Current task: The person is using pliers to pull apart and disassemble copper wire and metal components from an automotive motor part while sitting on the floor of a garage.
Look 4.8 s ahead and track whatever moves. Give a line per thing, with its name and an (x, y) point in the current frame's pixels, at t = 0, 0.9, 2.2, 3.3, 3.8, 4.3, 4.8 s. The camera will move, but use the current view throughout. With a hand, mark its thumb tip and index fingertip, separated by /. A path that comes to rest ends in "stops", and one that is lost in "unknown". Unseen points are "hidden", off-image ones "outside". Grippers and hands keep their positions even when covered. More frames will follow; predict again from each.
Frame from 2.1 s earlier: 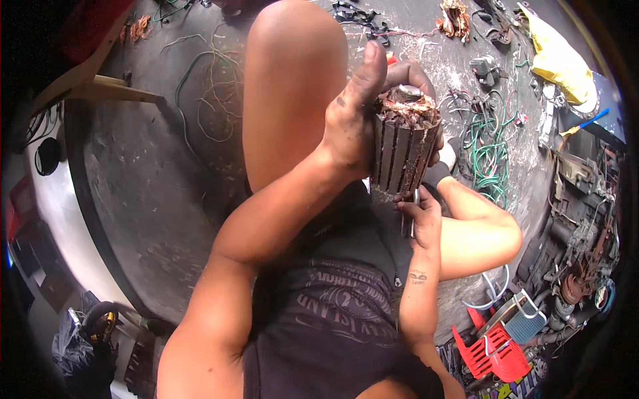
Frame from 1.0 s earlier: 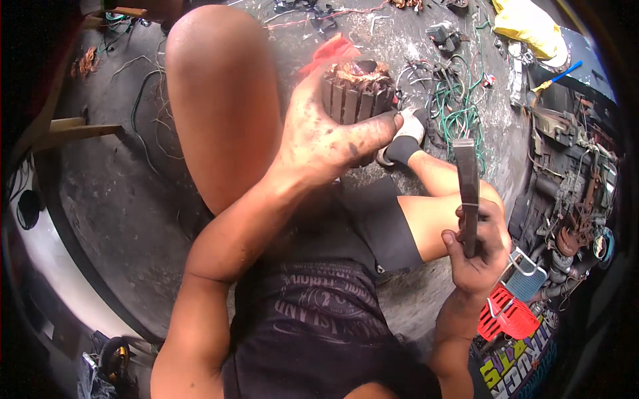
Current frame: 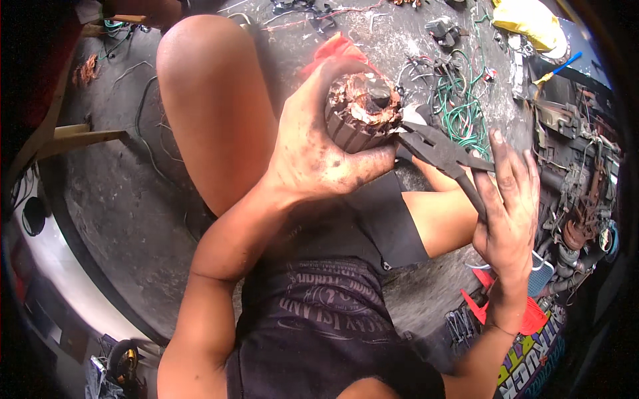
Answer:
motor armature with copper windings: (362, 112) (367, 129) (373, 133) (339, 104) (356, 132) (361, 118) (355, 121)
steel combination pliers: (447, 158) (463, 161) (465, 182) (442, 163) (472, 186) (464, 163) (458, 148)
left hand: (397, 151)/(378, 80) (368, 150)/(373, 100) (380, 152)/(389, 91) (376, 145)/(374, 89) (366, 172)/(402, 115) (404, 153)/(385, 85) (384, 156)/(381, 85)
right hand: (489, 194)/(480, 163) (540, 216)/(525, 174) (514, 231)/(505, 201) (434, 215)/(422, 203) (490, 229)/(478, 204) (511, 243)/(482, 189) (509, 189)/(502, 137)

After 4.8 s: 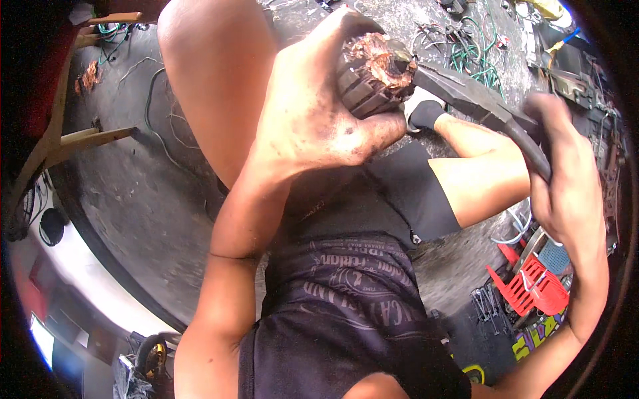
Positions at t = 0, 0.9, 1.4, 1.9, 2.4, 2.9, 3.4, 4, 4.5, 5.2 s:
motor armature with copper windings: (375, 75) (375, 55) (378, 67) (386, 72) (372, 71) (341, 46) (338, 50) (351, 60) (359, 68) (306, 51)
steel combination pliers: (486, 108) (432, 109) (430, 122) (431, 128) (410, 124) (386, 140) (414, 116) (398, 117) (387, 99) (451, 133)
left hand: (411, 111)/(399, 36) (436, 95)/(388, 21) (435, 115)/(373, 19) (424, 123)/(383, 28) (424, 117)/(365, 23) (396, 92)/(338, 12) (420, 116)/(326, 6) (407, 116)/(343, 17) (408, 110)/(346, 22) (272, 43)/(285, 12)
right hand: (541, 152)/(530, 94) (400, 175)/(402, 150) (413, 198)/(401, 173) (431, 202)/(417, 152) (381, 188)/(377, 170) (376, 263)/(367, 218) (405, 185)/(393, 156) (402, 203)/(399, 146) (370, 160)/(376, 154) (409, 177)/(421, 149)

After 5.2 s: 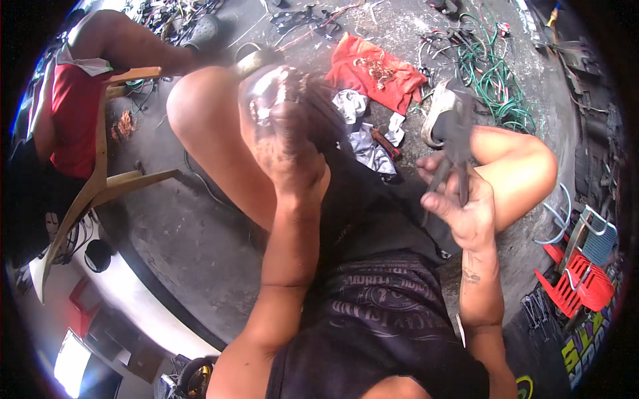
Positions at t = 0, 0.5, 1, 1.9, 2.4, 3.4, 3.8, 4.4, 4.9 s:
motor armature with copper windings: (298, 105) (334, 114) (344, 115) (354, 94) (362, 109) (342, 112) (338, 112) (336, 121) (331, 122)
steel combination pliers: (455, 145) (418, 134) (397, 137) (399, 128) (398, 155) (377, 129) (395, 150) (443, 151) (432, 146)
left hand: (263, 110)/(276, 69) (393, 163)/(316, 75) (396, 153)/(329, 76) (393, 96)/(363, 67) (314, 96)/(377, 81) (279, 100)/(329, 78) (284, 95)/(329, 71) (340, 107)/(342, 83) (337, 106)/(343, 90)
right hand: (420, 196)/(430, 166) (435, 229)/(404, 158) (426, 243)/(391, 172) (380, 226)/(389, 198) (358, 271)/(365, 226) (387, 222)/(359, 165) (420, 243)/(376, 201) (466, 212)/(450, 158) (459, 211)/(443, 186)

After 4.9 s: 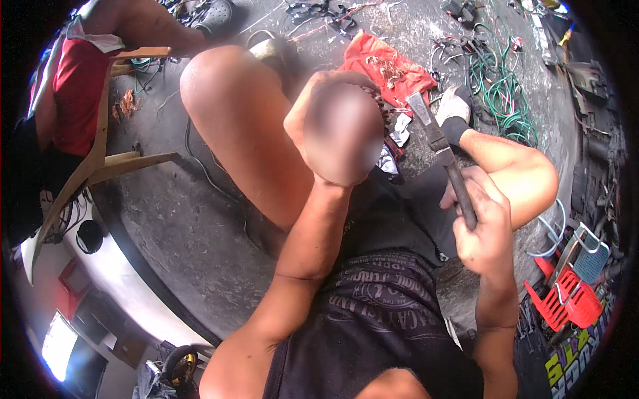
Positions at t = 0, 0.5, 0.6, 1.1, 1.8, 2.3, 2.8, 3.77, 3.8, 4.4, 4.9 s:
motor armature with copper windings: (351, 115) (348, 104) (350, 107) (355, 109) (363, 121) (340, 116) (336, 103) (353, 113) (351, 112) (345, 95) (354, 99)
steel combination pliers: (442, 150) (423, 159) (405, 160) (409, 155) (393, 134) (379, 153) (389, 126) (398, 141) (397, 141) (405, 136) (400, 136)
left hand: (361, 100)/(365, 85) (313, 91)/(344, 73) (333, 93)/(351, 74) (352, 84)/(359, 73) (380, 105)/(367, 80) (277, 109)/(338, 82) (271, 90)/(326, 66) (341, 118)/(350, 78) (346, 121)/(353, 80) (279, 80)/(328, 57) (298, 91)/(338, 65)
right hand: (463, 215)/(450, 190) (422, 232)/(413, 181) (409, 237)/(404, 180) (409, 237)/(407, 175) (396, 190)/(406, 153) (379, 258)/(371, 211) (409, 206)/(388, 151) (413, 218)/(397, 175) (414, 217)/(397, 179) (423, 238)/(426, 206) (402, 208)/(388, 184)

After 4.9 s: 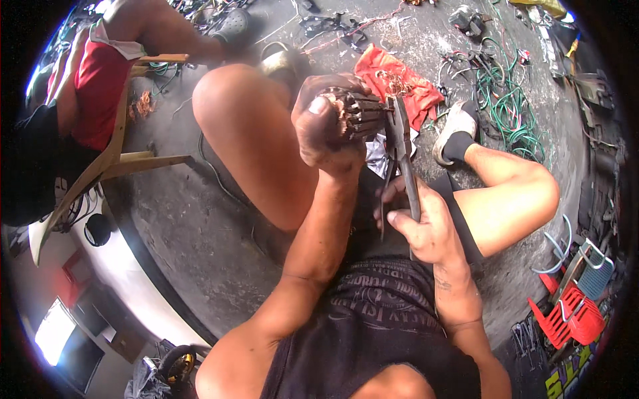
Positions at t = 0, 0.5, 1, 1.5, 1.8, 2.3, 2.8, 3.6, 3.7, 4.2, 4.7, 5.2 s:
motor armature with copper windings: (354, 114) (346, 112) hidden hidden hidden hidden outside (397, 26) (397, 32) outside outside outside
steel combination pliers: (400, 150) (443, 162) (440, 115) (422, 116) (424, 115) (431, 137) hidden (588, 95) (460, 101) (597, 98) hidden (542, 96)
left hand: (302, 106)/(341, 81) (304, 93)/(327, 82) outside outside outside outside outside outside outside outside outside outside
right hand: (400, 219)/(388, 195) (460, 232)/(457, 232) (434, 126)/(430, 118) (425, 124)/(415, 119) (426, 125)/(418, 121) (437, 136)/(428, 137) (548, 89)/(548, 72) (530, 105)/(539, 91) (456, 122)/(458, 107) (605, 134)/(585, 101) unknown

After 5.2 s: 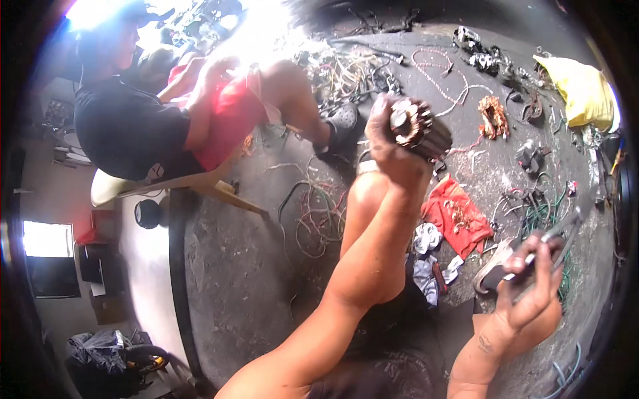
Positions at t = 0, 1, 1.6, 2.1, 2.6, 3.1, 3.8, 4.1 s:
motor armature with copper windings: (421, 129) (440, 146) (461, 145) (447, 138) (440, 140) (455, 148) (461, 150) (463, 148)
steel combination pliers: (551, 247) (583, 311) (554, 262) (490, 201) (488, 208) (497, 220) (542, 297) (535, 260)
left hand: (375, 109)/(398, 99) (392, 100)/(433, 102) (420, 100)/(449, 103) (397, 102)/(430, 96) (402, 107)/(439, 105) (417, 113)/(453, 114) (416, 111)/(436, 108) (416, 110)/(436, 112)
right hand: (543, 247)/(547, 237) (558, 302)/(575, 294) (490, 256)/(505, 249) (452, 235)/(459, 231) (447, 257)/(459, 252) (450, 272)/(463, 264) (474, 270)/(485, 266) (462, 253)/(475, 253)

